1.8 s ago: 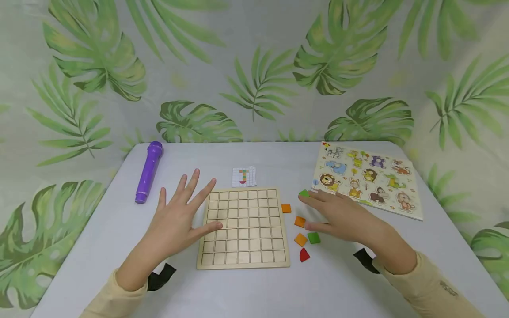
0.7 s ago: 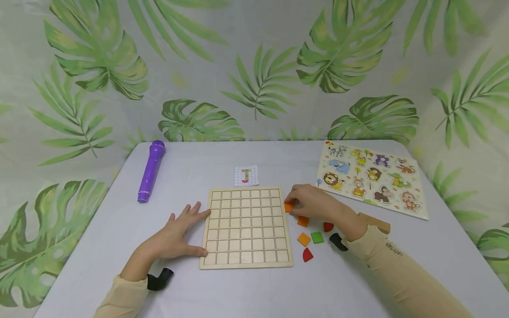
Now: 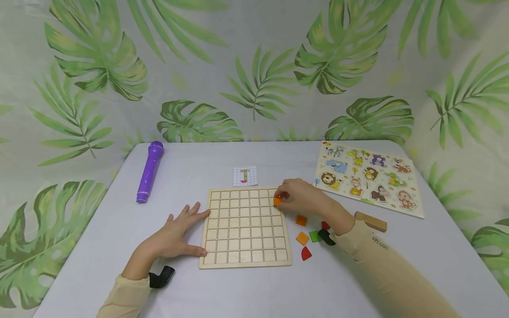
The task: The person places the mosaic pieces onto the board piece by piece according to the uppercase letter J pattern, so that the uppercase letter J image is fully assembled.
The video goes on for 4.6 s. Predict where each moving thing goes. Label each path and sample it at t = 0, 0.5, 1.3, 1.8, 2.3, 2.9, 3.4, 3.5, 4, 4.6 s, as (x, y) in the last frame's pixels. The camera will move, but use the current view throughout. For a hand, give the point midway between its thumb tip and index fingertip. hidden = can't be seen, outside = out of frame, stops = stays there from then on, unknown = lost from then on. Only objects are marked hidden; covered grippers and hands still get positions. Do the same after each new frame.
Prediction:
orange square tile: (278, 201) (251, 200) (235, 202) stops
right hand: (279, 202) (254, 201) (238, 203) (237, 204) (237, 203) (242, 199) (267, 192) (275, 190) (300, 189) (304, 193)

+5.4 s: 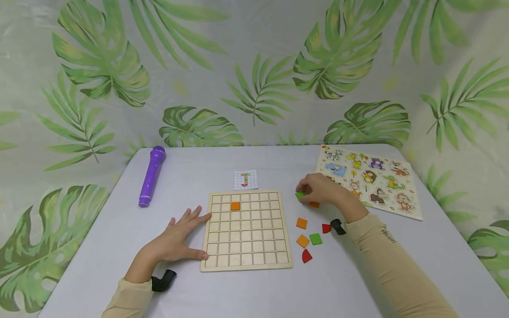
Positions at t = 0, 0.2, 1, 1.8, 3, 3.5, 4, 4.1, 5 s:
green square tile: (300, 195) (300, 195) (293, 193) (271, 192) (246, 204) stops
right hand: (301, 197) (302, 197) (295, 193) (273, 194) (249, 206) (248, 207) (249, 205) (251, 204) (283, 196)

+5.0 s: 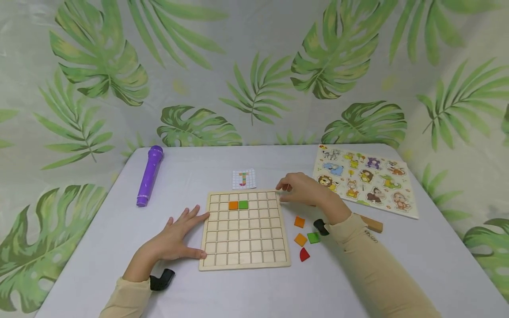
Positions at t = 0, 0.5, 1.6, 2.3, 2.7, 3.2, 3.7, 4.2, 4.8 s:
orange square tile: (312, 202) (312, 202) (312, 200) (295, 195) (277, 195) (261, 200) (253, 204) stops
right hand: (281, 195) (304, 196) (311, 202) (296, 197) (278, 197) (263, 202) (255, 204) (254, 205) (260, 203)

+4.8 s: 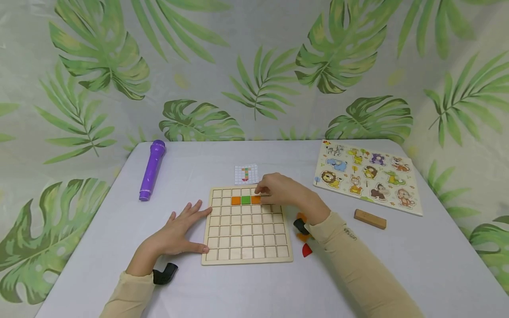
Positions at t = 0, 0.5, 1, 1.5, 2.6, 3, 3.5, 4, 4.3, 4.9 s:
orange square tile: (301, 216) (301, 216) (301, 216) (302, 217) (281, 209) (257, 207) (248, 207) stops
right hand: (263, 198) (286, 201) (301, 212) (303, 219) (281, 211) (259, 208) (251, 208) stops

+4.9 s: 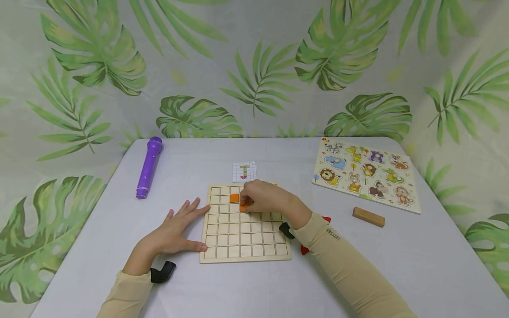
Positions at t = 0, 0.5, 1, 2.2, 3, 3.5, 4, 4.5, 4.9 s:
green square tile: (314, 231) (314, 231) (314, 231) (315, 232) (314, 232) (315, 230) (303, 223) (288, 218) (274, 217)
right hand: (248, 209) (253, 208) (282, 213) (315, 235) (316, 233) (317, 230) (306, 224) (290, 220) (277, 219)

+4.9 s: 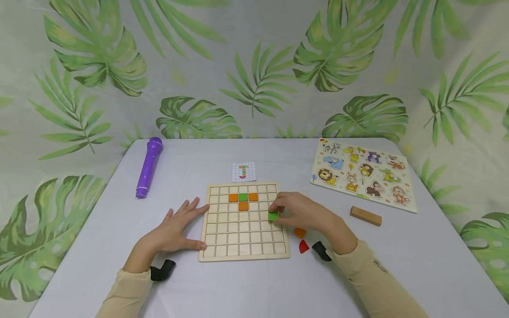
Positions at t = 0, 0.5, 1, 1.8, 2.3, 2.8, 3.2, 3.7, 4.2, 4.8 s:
green square tile: (273, 216) (259, 217) (249, 217) (245, 216) stops
right hand: (276, 218) (261, 218) (252, 219) (249, 218) (248, 218) (248, 219) (261, 215) (286, 218) (299, 226) (303, 230)

